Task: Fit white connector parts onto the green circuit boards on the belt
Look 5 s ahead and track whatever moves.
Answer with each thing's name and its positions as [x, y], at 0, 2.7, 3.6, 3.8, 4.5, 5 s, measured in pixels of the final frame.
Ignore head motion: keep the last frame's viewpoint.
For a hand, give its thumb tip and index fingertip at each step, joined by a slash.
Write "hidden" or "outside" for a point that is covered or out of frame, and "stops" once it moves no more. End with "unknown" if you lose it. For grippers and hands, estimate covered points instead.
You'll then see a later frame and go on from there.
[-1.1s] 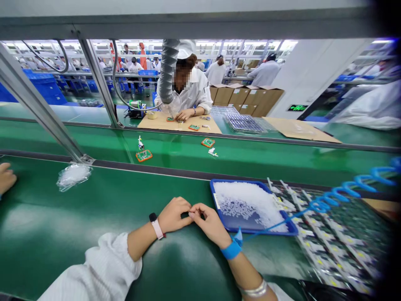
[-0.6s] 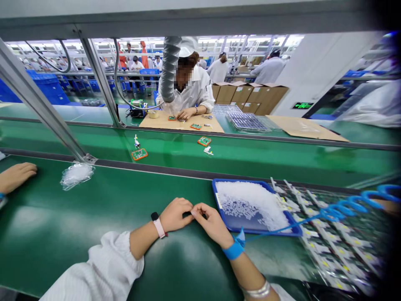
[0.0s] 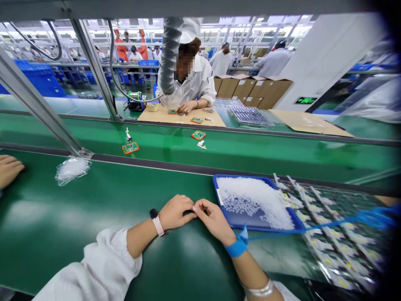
green circuit board with orange rim: [172, 111] [194, 192] [189, 210] [189, 210] [194, 207] [192, 208]
left hand: [197, 214]/[195, 215] [190, 200]/[191, 185] [192, 199]/[192, 202] [190, 198]/[191, 202] [192, 199]/[193, 197] [192, 200]/[193, 196]
right hand: [193, 205]/[196, 212] [267, 214]/[265, 220] [196, 201]/[195, 204] [196, 200]/[196, 205] [266, 218]/[265, 221] [258, 211]/[258, 216]

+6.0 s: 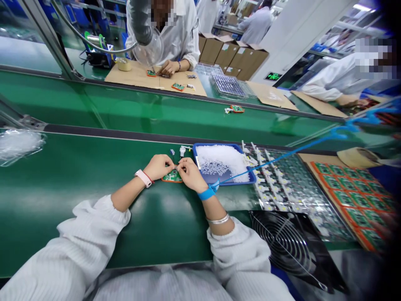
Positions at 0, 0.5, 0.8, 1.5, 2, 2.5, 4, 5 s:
green circuit board with orange rim: [172, 176] [174, 175] [183, 174] [147, 117] [136, 120] stops
left hand: [173, 166]/[173, 169] [173, 169]/[173, 164] [176, 184]/[177, 164] [146, 125]/[139, 110] [147, 146]/[145, 133] [145, 154]/[142, 145] [145, 155]/[144, 147] [145, 155]/[144, 149]
right hand: [178, 167]/[178, 172] [180, 169]/[179, 173] [228, 167]/[226, 169] [233, 161]/[234, 157] [233, 158]/[230, 156] [233, 171]/[230, 171] [236, 173]/[229, 171] [237, 175]/[229, 174]

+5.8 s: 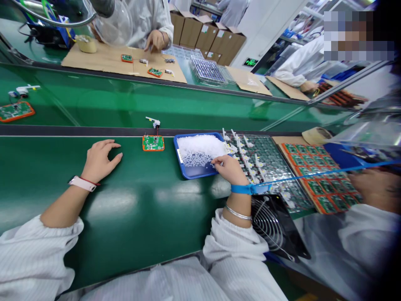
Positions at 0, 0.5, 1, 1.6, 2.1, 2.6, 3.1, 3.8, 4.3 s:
green circuit board with orange rim: [154, 144] [154, 144] [154, 144] [154, 144] [154, 144] [154, 144] [154, 144] [155, 144] [152, 175]
left hand: [121, 154]/[120, 147] [121, 154]/[120, 147] [122, 154]/[120, 147] [122, 154]/[120, 147] [122, 154]/[120, 147] [122, 154]/[121, 147] [122, 154]/[121, 147] [158, 151]/[155, 135] [156, 183]/[156, 164]
right hand: [217, 164]/[211, 164] [206, 163]/[205, 165] [209, 166]/[208, 169] [209, 165]/[208, 167] [211, 158]/[210, 160] [212, 158]/[212, 162] [211, 159]/[210, 161] [211, 159]/[211, 162] [171, 164]/[171, 169]

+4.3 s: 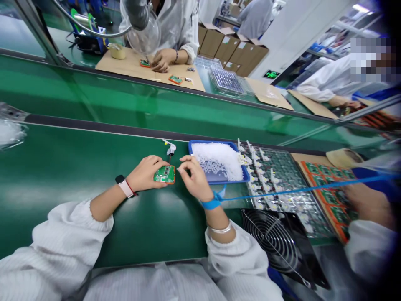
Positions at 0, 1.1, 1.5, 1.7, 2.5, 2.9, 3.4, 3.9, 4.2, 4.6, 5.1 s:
green circuit board with orange rim: [165, 175] [162, 180] [164, 178] [164, 179] [163, 180] [159, 183] [159, 184] [184, 158] [138, 105] [126, 111] [78, 105]
left hand: [168, 183]/[170, 165] [165, 171]/[166, 175] [167, 186]/[166, 172] [166, 191]/[166, 173] [167, 192]/[167, 172] [169, 173]/[170, 175] [164, 173]/[164, 176] [163, 157]/[163, 146] [137, 113]/[129, 95] [129, 119]/[122, 105] [137, 151]/[136, 140]
right hand: [185, 167]/[184, 171] [170, 172]/[170, 176] [199, 167]/[197, 170] [223, 171]/[223, 175] [221, 173]/[222, 177] [173, 172]/[172, 176] [169, 174]/[169, 178] [230, 169]/[229, 171] [227, 169]/[225, 170] [227, 170]/[222, 169] [229, 173]/[221, 170]

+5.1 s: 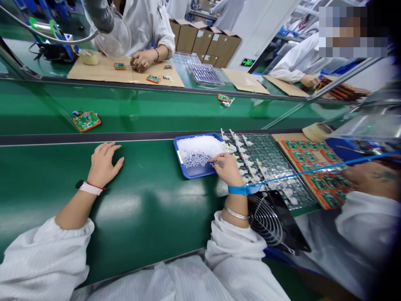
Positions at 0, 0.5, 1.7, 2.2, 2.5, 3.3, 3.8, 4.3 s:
green circuit board with orange rim: [120, 66] [120, 66] [120, 66] [151, 148] [150, 150] [145, 166] stops
left hand: [123, 158]/[121, 146] [122, 159]/[119, 149] [137, 161]/[133, 146] [153, 154]/[150, 140] [152, 157]/[149, 142] [146, 175]/[144, 158] unknown
right hand: [216, 163]/[209, 162] [217, 164]/[208, 162] [220, 163]/[217, 164] [215, 165]/[214, 168] [216, 164]/[215, 168] [216, 165]/[211, 165] [219, 164]/[218, 167] [216, 164]/[216, 167]

